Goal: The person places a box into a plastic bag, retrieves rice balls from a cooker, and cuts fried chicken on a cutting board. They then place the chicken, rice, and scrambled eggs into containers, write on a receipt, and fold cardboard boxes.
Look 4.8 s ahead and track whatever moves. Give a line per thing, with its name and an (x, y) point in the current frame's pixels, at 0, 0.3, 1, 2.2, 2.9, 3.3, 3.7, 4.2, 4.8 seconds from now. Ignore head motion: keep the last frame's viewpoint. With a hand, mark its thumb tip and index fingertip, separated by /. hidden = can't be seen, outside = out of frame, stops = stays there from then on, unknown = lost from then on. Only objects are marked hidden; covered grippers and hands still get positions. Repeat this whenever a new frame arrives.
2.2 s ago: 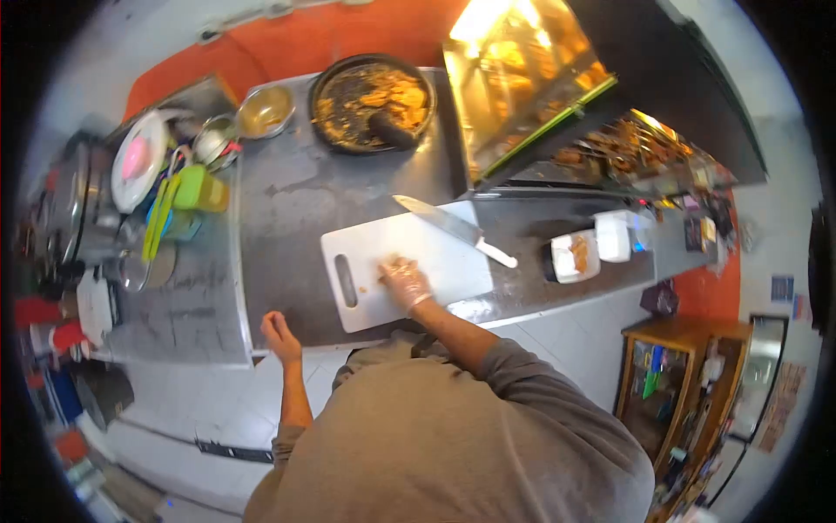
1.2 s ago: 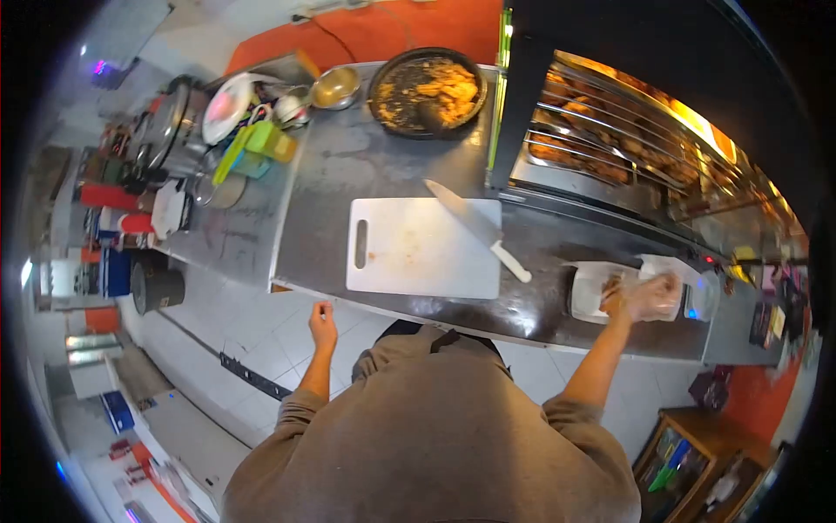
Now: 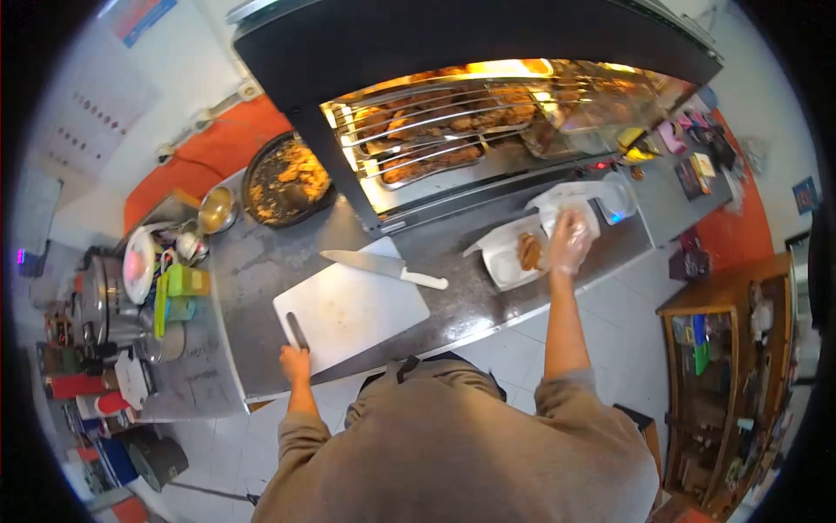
white cutting board: (351, 309) (346, 310) (207, 249) (204, 241) (176, 245) (266, 153) (291, 154) (278, 149) (278, 149)
white-handled knife: (384, 268) (378, 265) (216, 267) (231, 263) (280, 220) stops
sliding glass warmer door: (588, 115) (588, 115) hidden hidden hidden hidden (584, 115) (498, 130) (442, 141)
left hand: (305, 348)/(292, 349) (296, 353)/(289, 355) (193, 292)/(188, 285) (190, 283)/(185, 272) (158, 298)/(155, 292) (229, 160)/(229, 159) (260, 105)/(267, 119) (294, 307)/(290, 304) (414, 318)/(411, 313)
right hand: (565, 212)/(565, 216) (411, 279)/(415, 269) (228, 287)/(240, 294) (249, 288)/(251, 279) (260, 255)/(269, 248) (358, 300)/(363, 298) (533, 157)/(558, 141) (449, 181)/(457, 152) (414, 216)/(419, 186)

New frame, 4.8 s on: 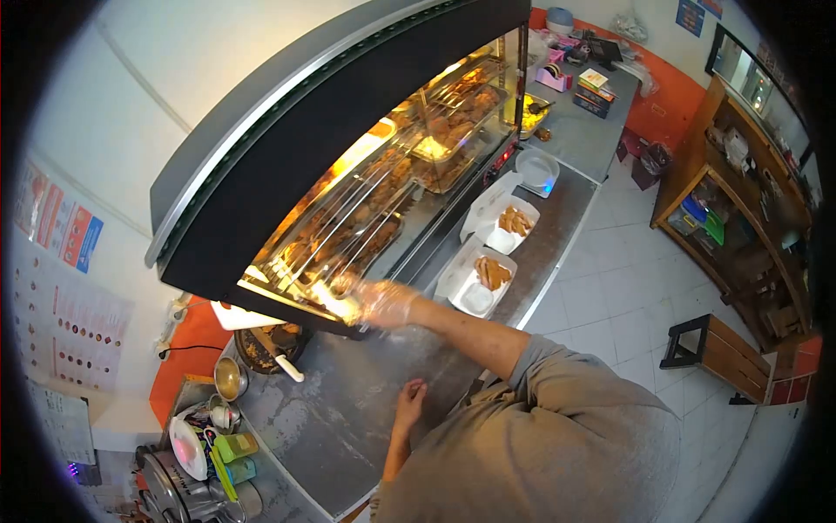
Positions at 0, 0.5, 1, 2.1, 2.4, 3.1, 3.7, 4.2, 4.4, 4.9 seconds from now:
sliced fried chicken: (515, 222) (509, 223) (582, 216) (597, 119) stops
paper meal box with rice: (481, 282) (482, 281) (538, 250) (582, 144) stops
paper meal box with rice: (507, 224) (497, 231) (572, 222) (597, 123) stops
sliding glass warmer door: (359, 235) (335, 223) (335, 223) hidden hidden hidden hidden hidden hidden hidden
small packet of green seaweed: hidden hidden hidden hidden hidden hidden hidden hidden (517, 29) (530, 43)
left hand: (423, 385)/(420, 382) (453, 290)/(450, 304) (507, 259)/(507, 278) (584, 146)/(575, 150) (603, 116)/(599, 116) (564, 56)/(559, 53) (509, 39)/(505, 38) (513, 26)/(510, 26) (519, 30)/(516, 29) (528, 40)/(525, 38)
right hand: (355, 314)/(349, 288) (517, 215)/(522, 213) (596, 199)/(596, 201) (606, 104)/(608, 108) (589, 76)/(584, 74) (531, 34)/(529, 33) (562, 29)/(562, 31) (563, 45)/(563, 45) (561, 49)/(561, 50) (562, 42)/(561, 44)

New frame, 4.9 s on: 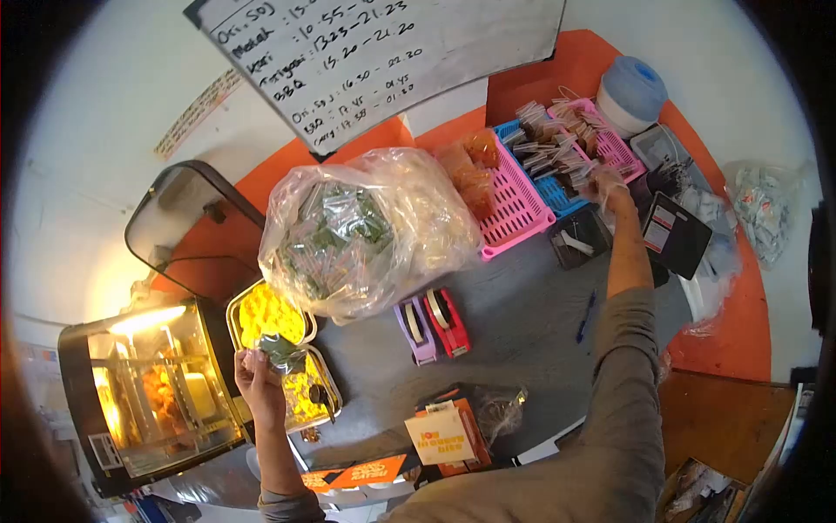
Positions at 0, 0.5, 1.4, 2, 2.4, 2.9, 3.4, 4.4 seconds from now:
small packet of green seaweed: (278, 352) (264, 414) (284, 417) (265, 459) (307, 504) (325, 495) (311, 499) (372, 486)
small brown sauce packet: hidden hidden hidden (517, 268) (399, 475) (347, 481) stops
black-handled food scoop: (320, 396) (320, 396) (320, 396) (320, 396) (320, 396) (320, 396) (320, 396) (242, 342)
left hand: (262, 357)/(253, 354) (249, 419)/(244, 417) (267, 418)/(263, 420) (239, 467)/(239, 455) (280, 512)/(282, 506) (300, 500)/(302, 495) (286, 502)/(288, 500) (247, 456)/(251, 447)
right hand: (584, 177)/(582, 179) (574, 185)/(576, 185) (569, 178)/(570, 181) (528, 277)/(527, 273) (382, 506)/(388, 496) (332, 512)/(332, 491) (380, 514)/(380, 508) (239, 353)/(249, 344)

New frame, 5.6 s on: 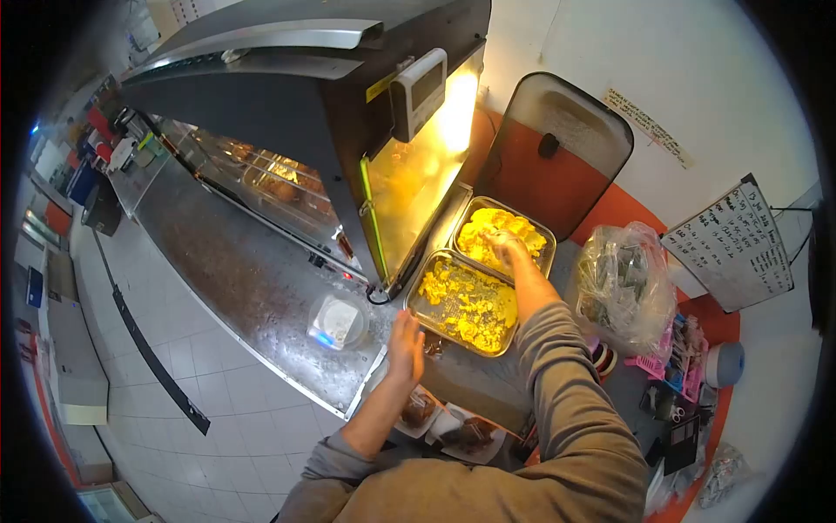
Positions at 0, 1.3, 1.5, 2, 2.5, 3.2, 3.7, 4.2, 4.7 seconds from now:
black-handled food scoop: (492, 237) (511, 251) (490, 221) (473, 235) (530, 260) (501, 431) (491, 316) (493, 326) (493, 326)
scoop of scrambled egg: hidden hidden hidden hidden (529, 254) (475, 418) stops
left hand: (405, 317)/(403, 309) (331, 374)/(332, 364) (325, 384)/(325, 379) (316, 387)/(315, 383) (321, 381)/(322, 376) (336, 397)/(339, 390) (382, 454)/(395, 439) (324, 361)/(372, 363) (346, 301)/(357, 304)
right hand: (480, 237)/(490, 241) (501, 253)/(515, 254) (477, 230)/(498, 213) (480, 239)/(485, 237) (516, 265)/(524, 263) (481, 446)/(509, 434) (488, 324)/(497, 320) (356, 360)/(367, 343) (476, 487)/(459, 484)

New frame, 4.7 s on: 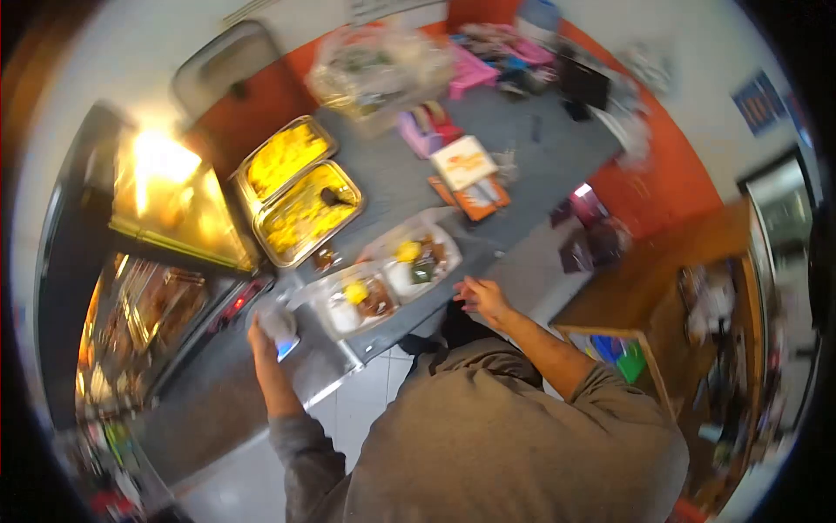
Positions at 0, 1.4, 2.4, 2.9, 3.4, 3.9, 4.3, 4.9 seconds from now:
white paper receipt: hidden hidden (740, 375) (757, 354) (757, 355) (758, 355) (757, 359) (738, 364)
left hand: (255, 313)/(264, 306) (669, 275)/(662, 281) (738, 377)/(736, 374) (781, 332)/(781, 326) (771, 348)/(774, 338) (773, 347)/(775, 341) (759, 363)/(766, 358) (756, 360)/(762, 358)
right hand: (468, 276)/(459, 291) (733, 338)/(732, 335) (738, 385)/(740, 374) (749, 361)/(747, 356) (753, 360)/(748, 356) (752, 359)/(748, 354) (751, 362)/(747, 358) (742, 365)/(743, 361)

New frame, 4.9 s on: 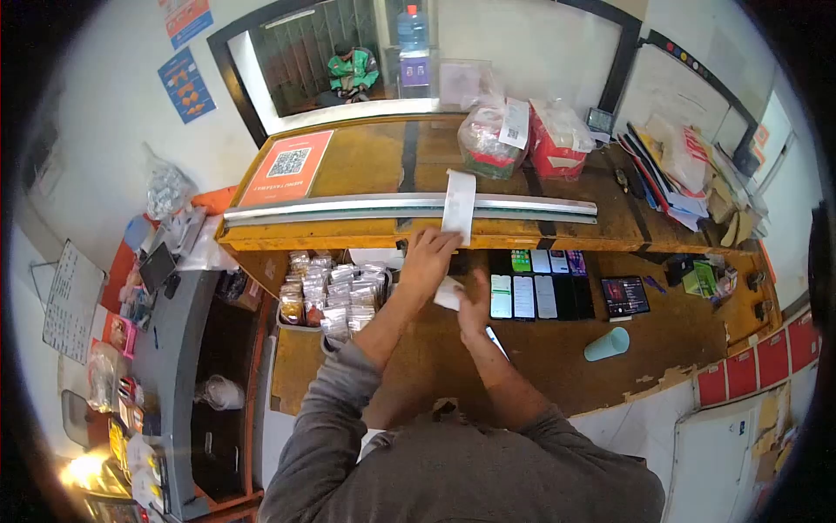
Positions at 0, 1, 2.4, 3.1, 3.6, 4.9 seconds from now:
white paper receipt: (449, 293) (462, 316) (150, 436) (134, 420) (124, 408) (151, 424)
blue pen: (155, 337) (155, 337) (154, 344) (141, 354) (130, 336) (145, 386)
small white box with orange lettering: (124, 411) (124, 411) (124, 411) (115, 395) (94, 384) (94, 384)
left hand: (449, 258)/(459, 236) (442, 305)/(422, 280) (149, 435)/(155, 431) (142, 393)/(145, 393) (130, 392)/(126, 399) (155, 423)/(149, 422)
right hand: (464, 282)/(464, 273) (459, 327)/(469, 298) (152, 340)/(149, 340) (137, 361)/(141, 360) (125, 343)/(129, 338) (139, 390)/(142, 393)

